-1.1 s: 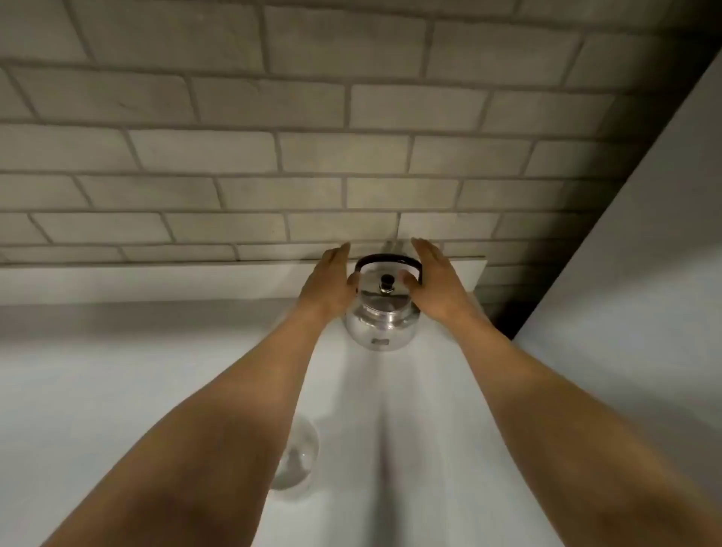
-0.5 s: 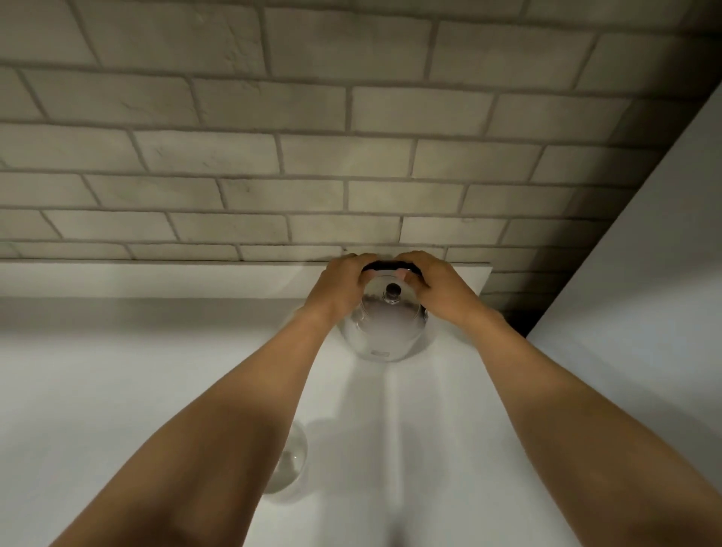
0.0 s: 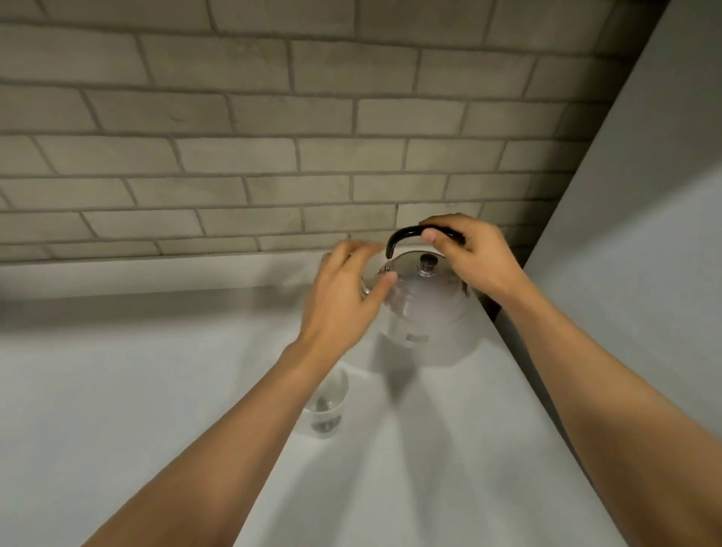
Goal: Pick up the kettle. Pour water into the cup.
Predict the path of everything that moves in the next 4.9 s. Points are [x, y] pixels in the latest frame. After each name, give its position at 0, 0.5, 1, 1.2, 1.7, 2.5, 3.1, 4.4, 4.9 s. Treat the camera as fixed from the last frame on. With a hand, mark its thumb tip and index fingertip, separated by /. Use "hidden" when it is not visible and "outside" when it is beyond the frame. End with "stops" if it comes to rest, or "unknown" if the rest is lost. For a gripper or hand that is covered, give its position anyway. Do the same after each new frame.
silver kettle with black handle: [423, 298] [436, 340] [443, 372] [444, 378] [433, 370] [439, 362] [443, 357] [446, 348] [444, 346]
left hand: [390, 273]/[379, 248] [436, 363]/[413, 310] [444, 386]/[415, 345] [442, 389]/[411, 348] [427, 381]/[395, 343] [428, 372]/[394, 337] [429, 368]/[393, 334] [427, 359]/[391, 328] [423, 358]/[387, 328]
right hand: [427, 232]/[420, 227] [429, 269]/[420, 264] [416, 307]/[407, 296] [404, 314]/[398, 302] [363, 318]/[362, 307] [344, 325]/[342, 316] [339, 327]/[339, 316] [330, 323]/[331, 308] [325, 325]/[326, 310]

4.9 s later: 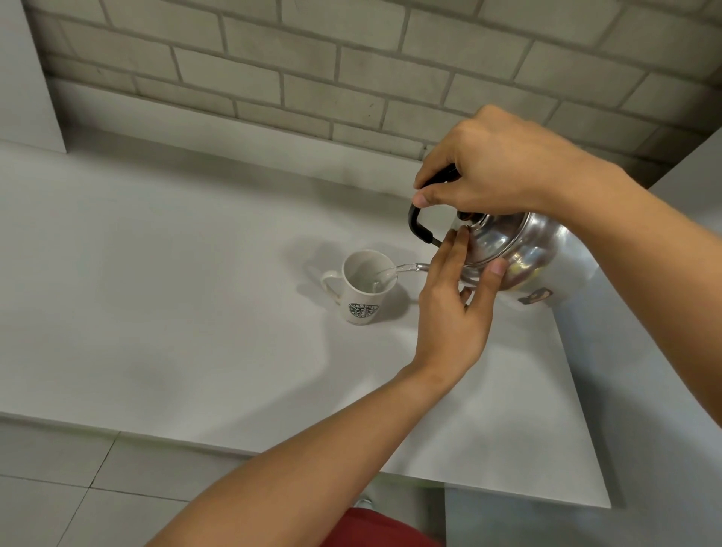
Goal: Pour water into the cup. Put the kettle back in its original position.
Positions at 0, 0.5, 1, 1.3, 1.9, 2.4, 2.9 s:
silver kettle with black handle: [520, 249] [515, 251] [501, 267] [489, 287] [513, 292] [479, 219] [447, 210]
left hand: [490, 259]/[459, 226] [489, 261]/[460, 227] [488, 275]/[461, 236] [482, 294]/[464, 252] [476, 242]/[469, 211] [457, 167]/[463, 162] [430, 169]/[435, 168]
right hand: [409, 194]/[410, 184] [410, 192]/[413, 185] [434, 192]/[434, 181] [472, 205]/[472, 192] [525, 223]/[527, 211] [519, 159]/[514, 146] [489, 167]/[478, 166]

